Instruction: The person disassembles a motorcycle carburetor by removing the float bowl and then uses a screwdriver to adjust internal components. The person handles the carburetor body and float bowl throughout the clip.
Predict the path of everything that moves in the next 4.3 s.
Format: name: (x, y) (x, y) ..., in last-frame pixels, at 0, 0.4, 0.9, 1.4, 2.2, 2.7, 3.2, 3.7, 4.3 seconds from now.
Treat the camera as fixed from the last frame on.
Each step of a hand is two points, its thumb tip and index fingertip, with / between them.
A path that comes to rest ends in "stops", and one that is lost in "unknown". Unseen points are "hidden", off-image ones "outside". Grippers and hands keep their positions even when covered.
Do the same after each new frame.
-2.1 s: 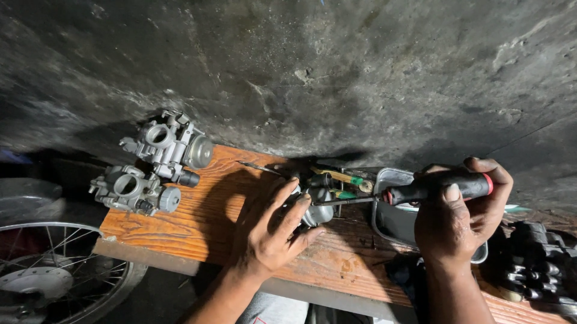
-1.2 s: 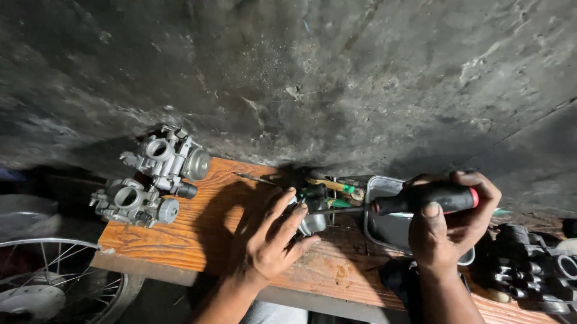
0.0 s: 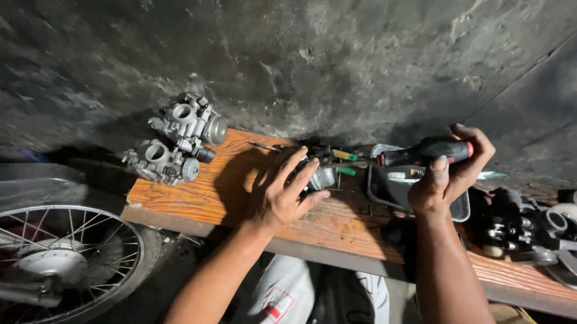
right hand: (441, 161)/(460, 134) (446, 161)/(462, 133) (444, 161)/(461, 133) (444, 163)/(463, 134) (443, 161)/(461, 133) (443, 161)/(461, 133) (439, 153)/(462, 123) (445, 151)/(460, 119) (442, 155)/(463, 125)

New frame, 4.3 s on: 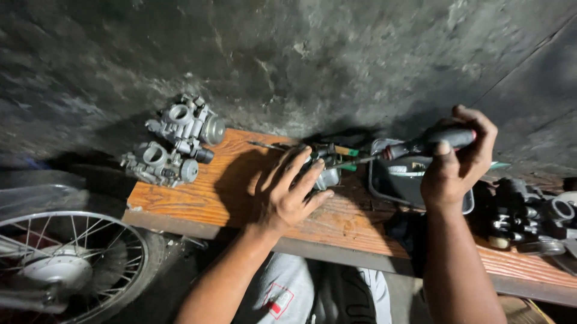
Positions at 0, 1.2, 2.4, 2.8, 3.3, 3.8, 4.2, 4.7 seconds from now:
black and red screwdriver: (406, 149) (406, 157) (408, 162) (405, 162) (403, 167) (403, 170) stops
left hand: (334, 188)/(321, 162) (333, 186)/(317, 161) (332, 194)/(318, 173) (328, 188)/(325, 167) (329, 189)/(321, 174) (330, 195)/(320, 174) (325, 193)/(314, 163) (327, 186)/(314, 160)
right hand: (443, 145)/(463, 114) (453, 148)/(459, 125) (454, 150)/(465, 141) (449, 151)/(460, 142) (461, 158)/(457, 141) (452, 157)/(463, 147) (453, 158)/(461, 157) (444, 176)/(467, 155)

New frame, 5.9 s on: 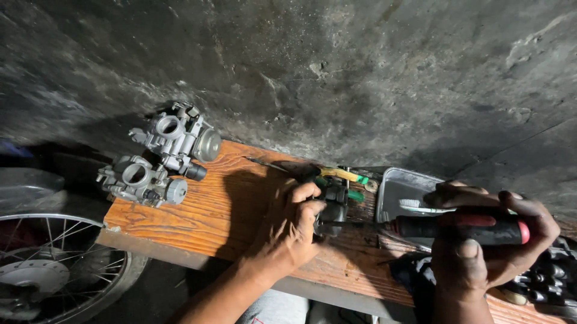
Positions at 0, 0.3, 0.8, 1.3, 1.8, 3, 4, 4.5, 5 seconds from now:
left hand: (329, 220)/(318, 204) (329, 235)/(314, 208) (326, 237)/(316, 208) (333, 231)/(316, 207) (330, 237)/(316, 209) (333, 231)/(317, 204) (331, 230)/(318, 204) (331, 224)/(318, 202) (334, 226)/(319, 203)
right hand: (467, 244)/(514, 210) (458, 240)/(503, 209) (462, 242)/(512, 210) (461, 241)/(504, 205) (470, 241)/(499, 214) (475, 248)/(502, 204) (474, 239)/(506, 213) stops

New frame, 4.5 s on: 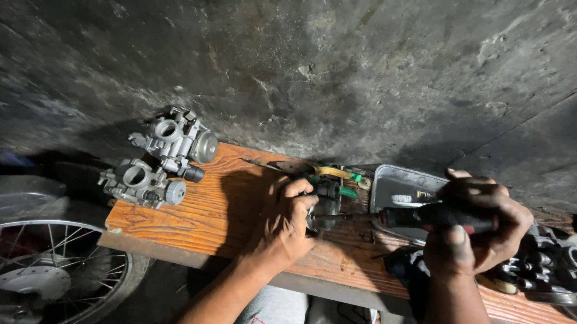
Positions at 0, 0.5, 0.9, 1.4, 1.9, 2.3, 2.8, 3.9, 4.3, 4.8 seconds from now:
left hand: (325, 220)/(312, 198) (328, 221)/(312, 198) (314, 218)/(312, 198) (331, 225)/(313, 199) (324, 230)/(311, 201) (326, 230)/(312, 200) (330, 224)/(313, 198) (319, 216)/(312, 200) (327, 219)/(312, 198) (330, 228)/(312, 201)
right hand: (455, 232)/(482, 203) (449, 230)/(485, 202) (452, 233)/(488, 195) (446, 237)/(490, 199) (448, 220)/(482, 195) (447, 222)/(491, 195) (447, 230)/(488, 198) (452, 225)/(483, 194) (454, 234)/(484, 196) (450, 231)/(481, 198)

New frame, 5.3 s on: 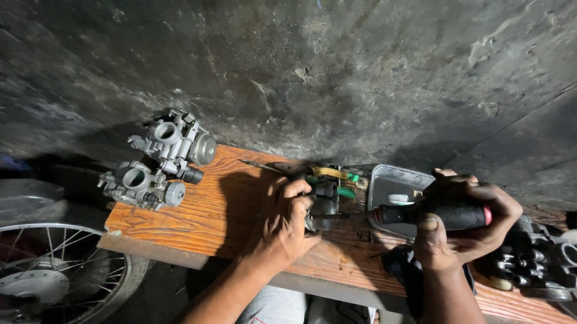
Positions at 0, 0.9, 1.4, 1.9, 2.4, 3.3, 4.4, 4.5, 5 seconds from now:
left hand: (323, 231)/(308, 201) (322, 230)/(307, 199) (322, 221)/(307, 198) (327, 218)/(307, 199) (324, 226)/(307, 198) (323, 224)/(306, 197) (325, 218)/(308, 197) (331, 223)/(308, 198) (320, 226)/(304, 201)
right hand: (433, 222)/(478, 194) (435, 218)/(466, 192) (434, 219)/(466, 191) (435, 224)/(469, 191) (438, 232)/(471, 195) (431, 218)/(465, 194) (433, 225)/(472, 190) (433, 222)/(471, 191) (427, 217)/(466, 194)

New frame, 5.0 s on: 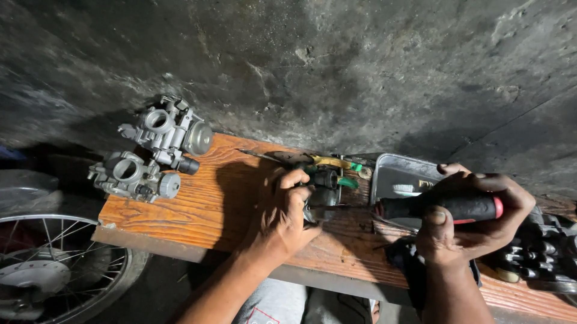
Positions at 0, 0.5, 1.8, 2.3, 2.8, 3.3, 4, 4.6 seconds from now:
black and red screwdriver: (409, 208) (408, 207) (405, 202) (441, 189) (425, 188) (417, 194) (413, 194) (412, 196)
carburetor with silver float bowl: (318, 193) (318, 193) (316, 191) (304, 193) (291, 184) (298, 191) stops
left hand: (322, 218)/(305, 194) (323, 214)/(307, 191) (320, 215)/(306, 191) (316, 216)/(299, 183) (303, 208)/(285, 167) (313, 216)/(296, 174) stops
right hand: (439, 213)/(482, 187) (447, 211)/(480, 188) (437, 205)/(479, 189) (491, 198)/(541, 171) (460, 192)/(514, 165) (444, 198)/(494, 169) (439, 199)/(489, 167) (432, 204)/(489, 174)

